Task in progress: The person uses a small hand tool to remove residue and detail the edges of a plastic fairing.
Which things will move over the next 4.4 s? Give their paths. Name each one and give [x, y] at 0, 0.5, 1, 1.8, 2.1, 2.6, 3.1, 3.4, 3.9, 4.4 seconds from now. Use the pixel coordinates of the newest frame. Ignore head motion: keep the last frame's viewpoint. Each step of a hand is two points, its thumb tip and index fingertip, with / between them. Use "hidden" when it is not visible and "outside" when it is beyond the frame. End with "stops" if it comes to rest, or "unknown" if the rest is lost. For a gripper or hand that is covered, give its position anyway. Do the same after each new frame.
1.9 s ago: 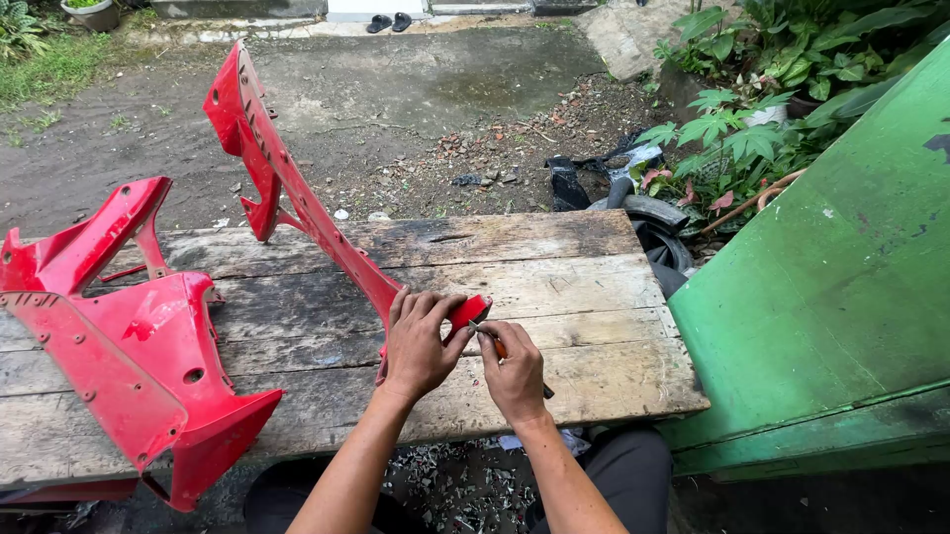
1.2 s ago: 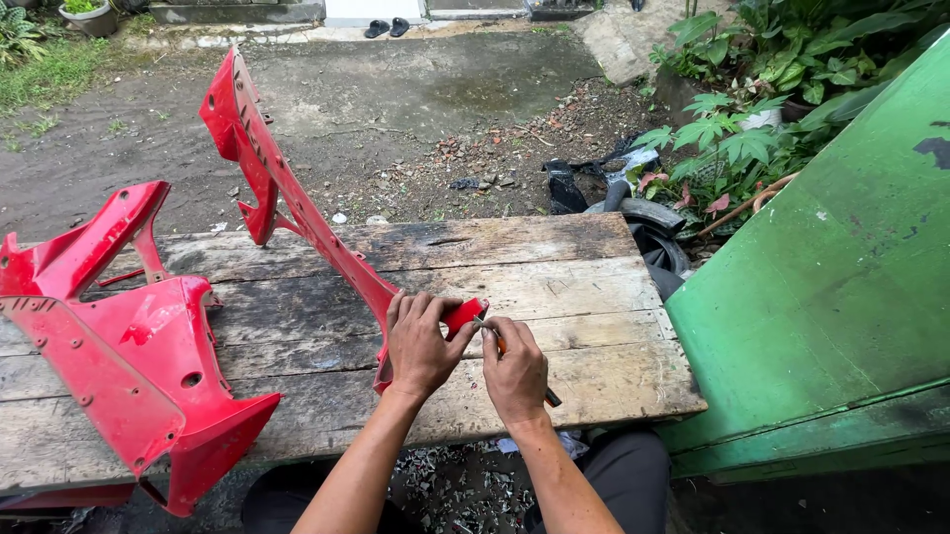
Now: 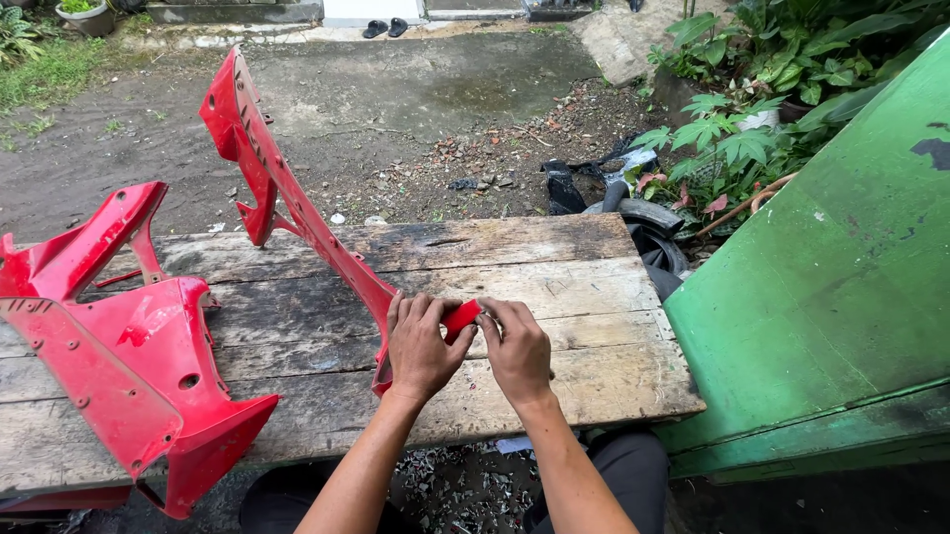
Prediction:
right hand: [480, 316]/[480, 303] [501, 325]/[505, 320] [482, 333]/[480, 333] [485, 332]/[482, 330] [486, 332]/[483, 330] [492, 330]/[488, 326] [486, 334]/[482, 331] [488, 332]/[484, 330] [495, 330]/[492, 326] [495, 328]/[493, 323]

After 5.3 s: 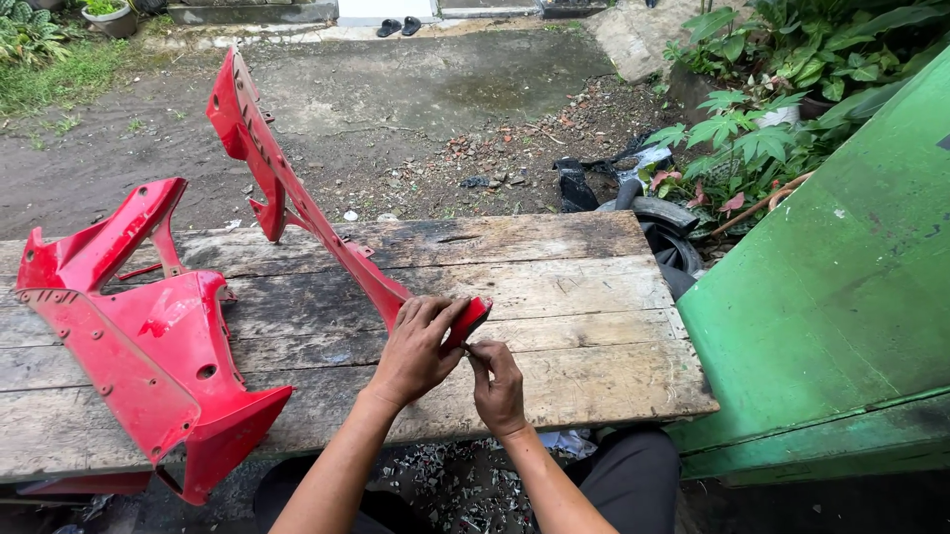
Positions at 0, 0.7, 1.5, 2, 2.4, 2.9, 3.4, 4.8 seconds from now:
right hand: [471, 354]/[469, 352] [474, 347]/[472, 354] [473, 348]/[470, 353] [474, 347]/[471, 352] [478, 352]/[474, 352] [474, 338]/[474, 338] [491, 352]/[499, 339] [476, 346]/[476, 351]

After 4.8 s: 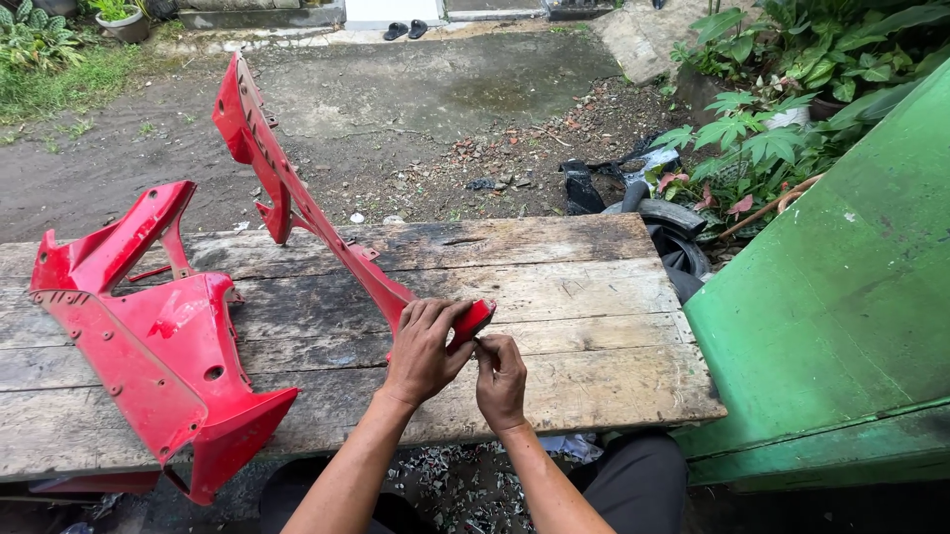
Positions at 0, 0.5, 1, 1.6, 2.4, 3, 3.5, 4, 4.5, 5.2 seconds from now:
right hand: [478, 345]/[478, 349] [476, 350]/[476, 352] [478, 344]/[477, 347] [473, 347]/[474, 350] [475, 344]/[474, 350] [477, 345]/[474, 346] [476, 337]/[480, 331] [482, 332]/[483, 333] [495, 345]/[496, 336] [497, 342]/[490, 318]

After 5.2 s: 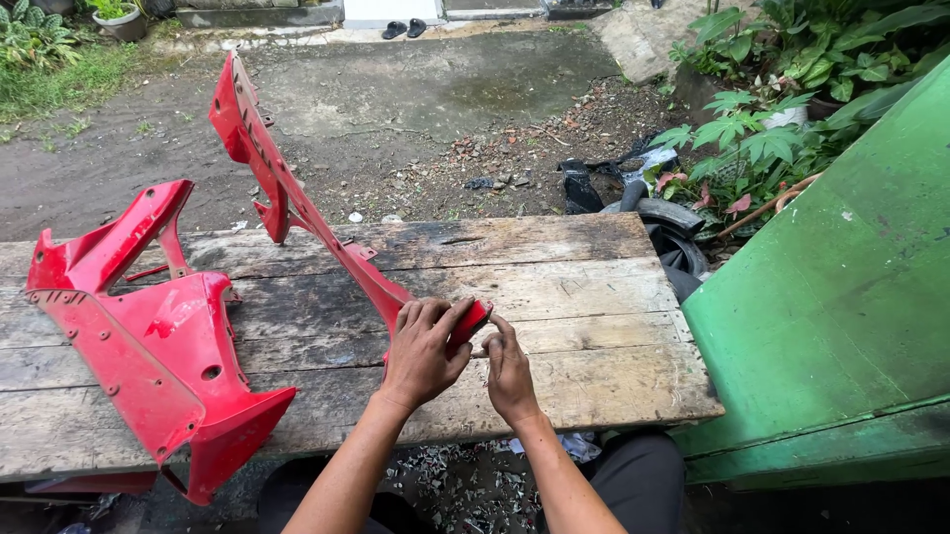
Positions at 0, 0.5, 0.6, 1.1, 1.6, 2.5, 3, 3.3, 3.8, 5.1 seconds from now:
right hand: [494, 342]/[488, 318] [499, 352]/[501, 318] [494, 359]/[496, 323] [483, 349]/[478, 343] [482, 343]/[478, 340] [481, 344]/[480, 339] [486, 342]/[486, 338] [480, 348]/[480, 345] [480, 342]/[477, 341] [475, 342]/[474, 338]

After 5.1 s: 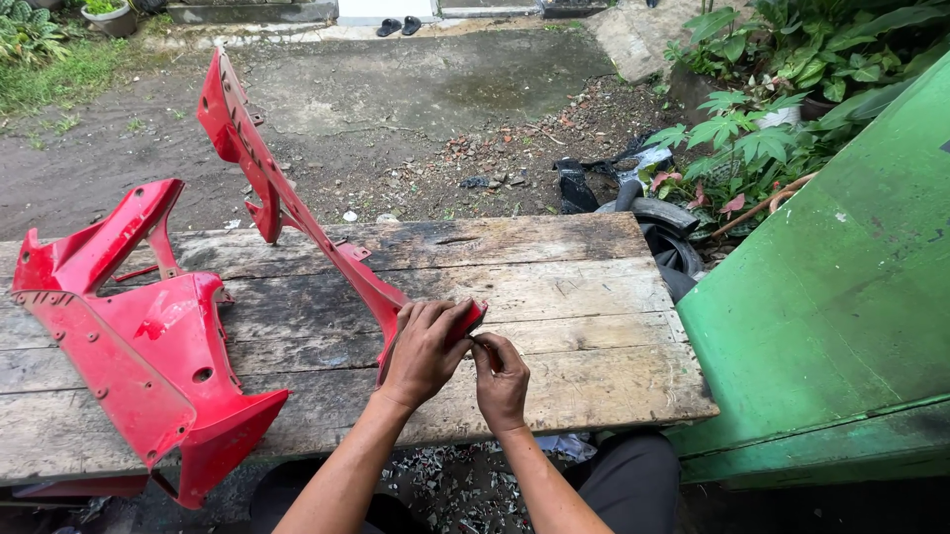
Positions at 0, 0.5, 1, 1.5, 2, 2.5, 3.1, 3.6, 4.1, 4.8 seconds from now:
small orange and black utility knife: [493, 359] [495, 359] [497, 364] [496, 359] [498, 362] [497, 358] [502, 358] [500, 353] [513, 353] [523, 341]
right hand: [475, 344]/[474, 340] [476, 346]/[475, 341] [476, 349]/[476, 346] [479, 345]/[476, 341] [479, 347]/[477, 343] [480, 345]/[476, 342] [480, 343]/[483, 328] [484, 334]/[484, 334] [497, 344]/[492, 334] [511, 323]/[505, 322]

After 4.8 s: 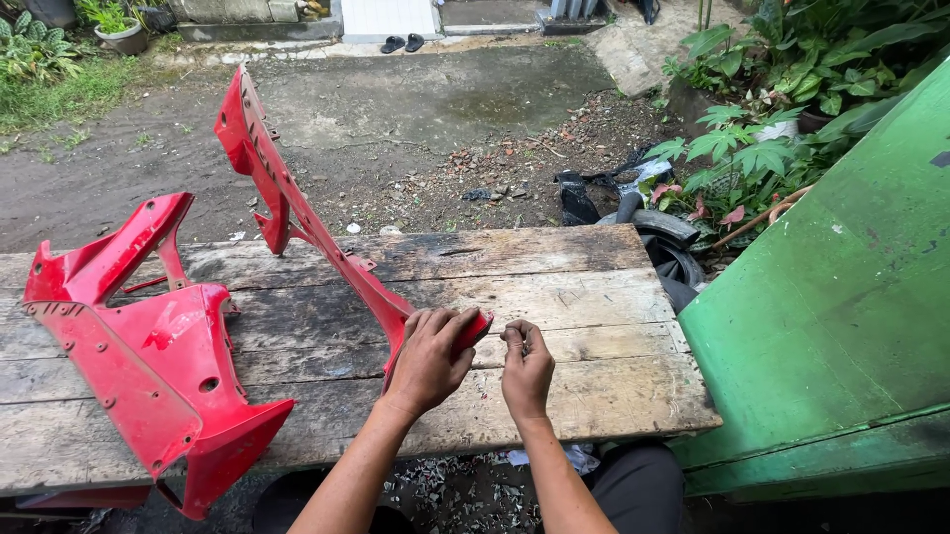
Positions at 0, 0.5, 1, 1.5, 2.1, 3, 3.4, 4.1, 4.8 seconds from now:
small orange and black utility knife: [522, 349] [508, 367] [500, 366] [501, 366] [500, 368] [499, 369] [497, 367] [515, 370] [519, 358]
right hand: [511, 330]/[505, 329] [502, 361]/[498, 354] [482, 359]/[484, 351] [483, 356]/[485, 349] [481, 360]/[483, 352] [483, 359]/[483, 353] [481, 357]/[481, 355] [485, 353]/[487, 337] [505, 347]/[497, 338]

